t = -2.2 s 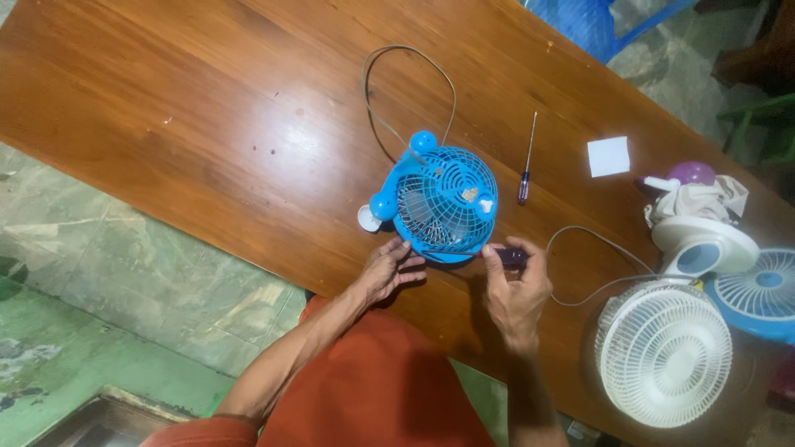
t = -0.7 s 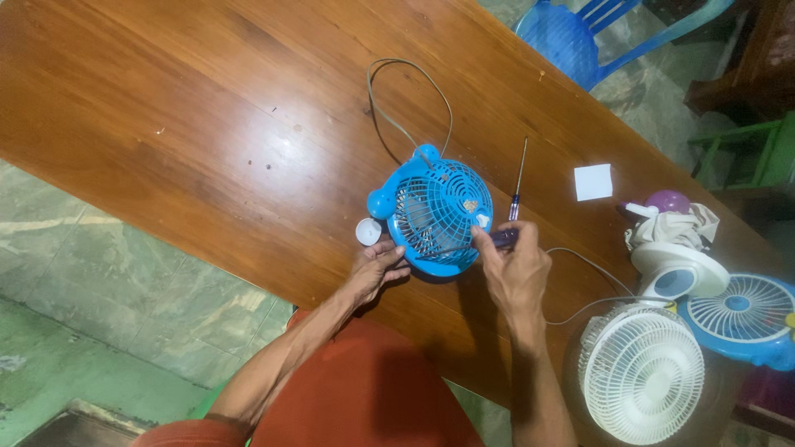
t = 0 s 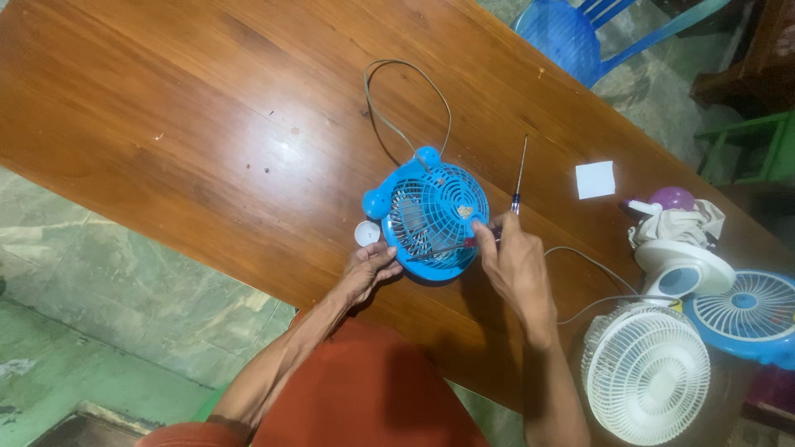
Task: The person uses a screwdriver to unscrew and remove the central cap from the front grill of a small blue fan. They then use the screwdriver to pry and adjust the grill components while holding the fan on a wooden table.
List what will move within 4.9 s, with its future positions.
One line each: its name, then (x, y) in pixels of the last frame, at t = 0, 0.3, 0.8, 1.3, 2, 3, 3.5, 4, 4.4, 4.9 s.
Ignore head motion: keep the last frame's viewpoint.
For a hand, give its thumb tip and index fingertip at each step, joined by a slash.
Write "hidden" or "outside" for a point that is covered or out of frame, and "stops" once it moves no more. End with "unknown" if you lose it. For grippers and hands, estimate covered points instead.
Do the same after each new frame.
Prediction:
large screwdriver with dark purple handle: (472, 242) (465, 245) (458, 246) (457, 246) (455, 249) (450, 252) (449, 254) (450, 254) (456, 258) (479, 266)
right hand: (474, 227)/(489, 230) (469, 234)/(480, 227) (462, 234)/(478, 232) (463, 228)/(474, 217) (459, 239)/(468, 222) (452, 247)/(459, 226) (450, 254)/(456, 234) (452, 250)/(463, 231) (463, 261)/(465, 242) (484, 266)/(493, 248)

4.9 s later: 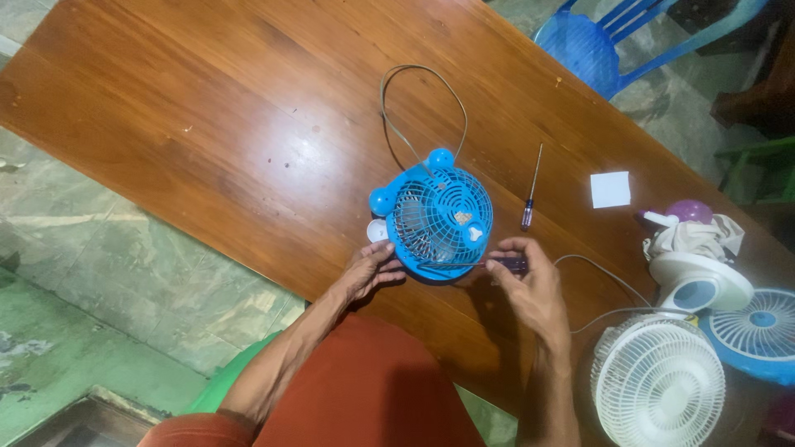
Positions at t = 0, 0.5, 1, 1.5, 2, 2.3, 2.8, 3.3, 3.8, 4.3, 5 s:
large screwdriver with dark purple handle: (487, 263) (524, 277) (524, 277) (511, 276) (497, 269) (497, 268) (502, 273) stops
left hand: (391, 246)/(399, 243) (410, 271)/(415, 259) (415, 269)/(412, 255) (408, 261)/(414, 254) stops
right hand: (492, 263)/(502, 246) (527, 272)/(539, 263) (526, 272)/(537, 264) (513, 269)/(525, 265) (495, 268)/(507, 263) (506, 261)/(519, 264) (510, 266)/(520, 249) (514, 267)/(521, 243) (507, 272)/(514, 246) (503, 273)/(515, 248) (508, 280)/(508, 253)

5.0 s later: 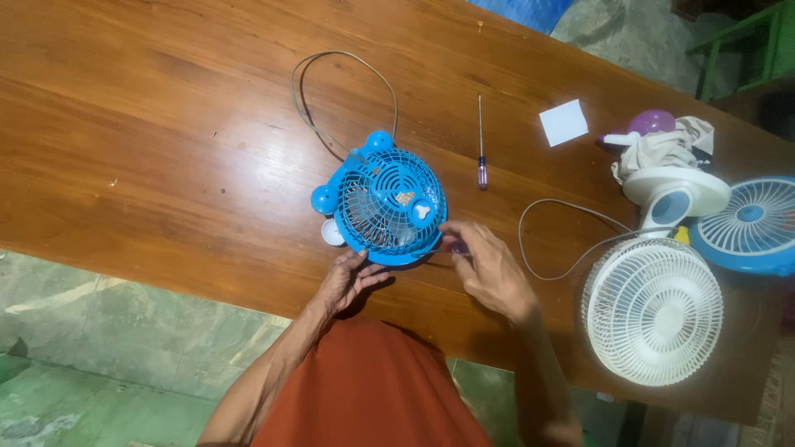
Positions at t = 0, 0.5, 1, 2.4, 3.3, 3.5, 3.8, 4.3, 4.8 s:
small blue fan: (388, 205) (387, 205) (388, 205) (382, 204) (379, 200) (378, 201) (370, 207) (354, 218) (353, 216)
large screwdriver with dark purple handle: (448, 248) (448, 250) (483, 253) (509, 179) (417, 114) (410, 111) (382, 135) (338, 148) (354, 152)
left hand: (364, 251)/(374, 244) (364, 250)/(375, 244) (361, 251)/(371, 247) (288, 143)/(288, 143) (374, 156)/(373, 152) (376, 159)/(379, 153) (367, 168)/(368, 161) (356, 176)/(360, 164) (356, 176)/(361, 161)
right hand: (452, 252)/(446, 224) (448, 255)/(447, 227) (486, 254)/(492, 228) (527, 169)/(538, 167) (418, 105)/(432, 103) (412, 103)/(423, 103) (380, 130)/(397, 126) (325, 144)/(354, 150) (346, 147)/(375, 149)

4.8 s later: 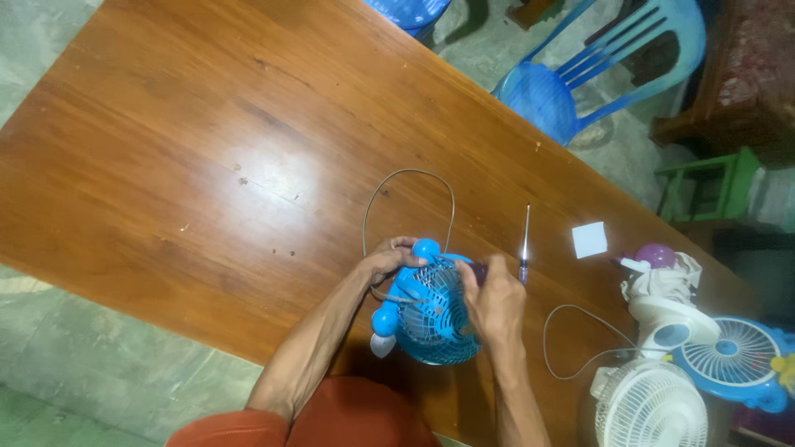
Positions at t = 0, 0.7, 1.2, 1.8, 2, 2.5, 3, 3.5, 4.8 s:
small blue fan: (427, 308) (458, 326) (453, 331) (444, 331) (441, 332) (441, 331) (441, 331) (439, 331) (440, 339)
large screwdriver with dark purple handle: (466, 267) (521, 328) (508, 326) (493, 321) (489, 323) (484, 321) (482, 321) (478, 321) (466, 322)
left hand: (423, 262)/(422, 244) (453, 288)/(458, 259) (441, 288)/(445, 258) (432, 288)/(433, 254) (430, 289)/(432, 257) (429, 289)/(433, 258) (428, 290)/(431, 258) stops
right hand: (462, 263)/(484, 268) (529, 334)/(534, 329) (517, 328)/(526, 326) (500, 324)/(510, 326) (497, 321)/(506, 327) (490, 321)/(500, 327) (490, 317)/(499, 308) (484, 320)/(494, 323) (472, 323)/(497, 302)

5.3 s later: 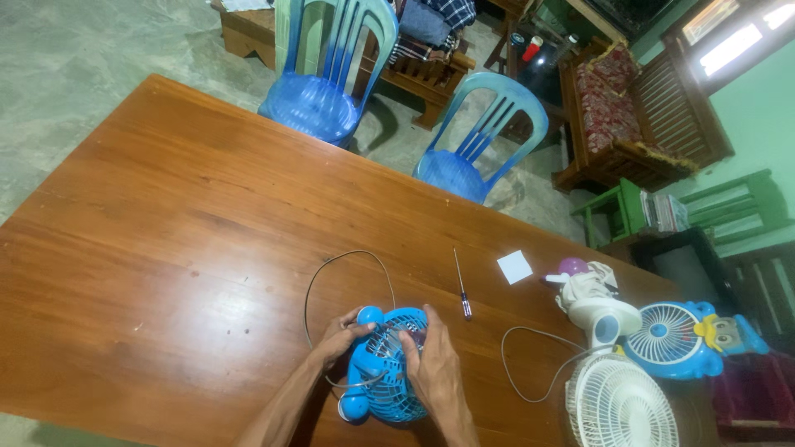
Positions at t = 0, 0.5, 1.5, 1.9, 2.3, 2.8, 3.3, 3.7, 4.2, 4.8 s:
large screwdriver with dark purple handle: (402, 335) (405, 334) (406, 334) (407, 331) (402, 331) (423, 334) (433, 334) (423, 331) (411, 331) (403, 334)
left hand: (373, 326)/(376, 312) (363, 313)/(372, 312) (363, 313)/(371, 312) (363, 312)/(374, 312) (358, 308)/(369, 322) (349, 309)/(356, 326) (345, 313)/(357, 329) (354, 311)/(357, 328) (357, 310)/(369, 323) (357, 310)/(373, 320)
right hand: (407, 335)/(428, 306) (409, 333)/(430, 306) (407, 337)/(417, 313) (409, 331)/(424, 306) (404, 336)/(414, 309) (431, 339)/(444, 318) (442, 334)/(456, 324) (432, 331)/(444, 321) (412, 333)/(428, 327) (408, 336)/(419, 329)

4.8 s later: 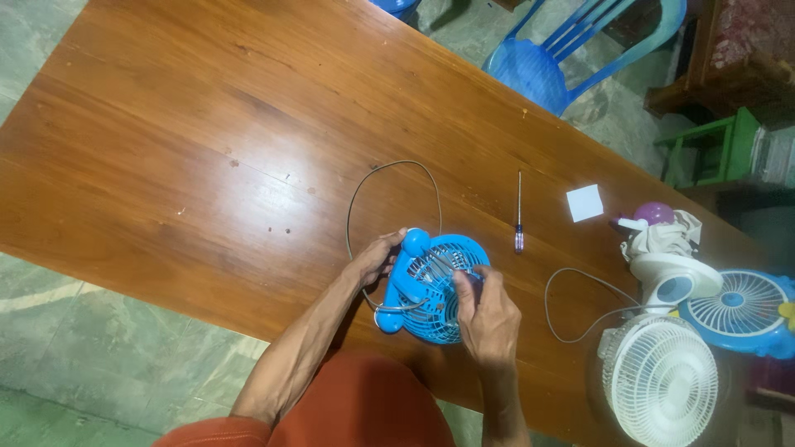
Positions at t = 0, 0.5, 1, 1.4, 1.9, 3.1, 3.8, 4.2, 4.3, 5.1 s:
right hand: (462, 277)/(475, 271) (465, 273)/(480, 260) (461, 277)/(475, 261) (462, 278)/(477, 259) (461, 278)/(479, 254) (461, 277)/(485, 252) (462, 282)/(482, 256) (465, 280)/(480, 269) (461, 283)/(471, 275) (469, 281)/(490, 266)

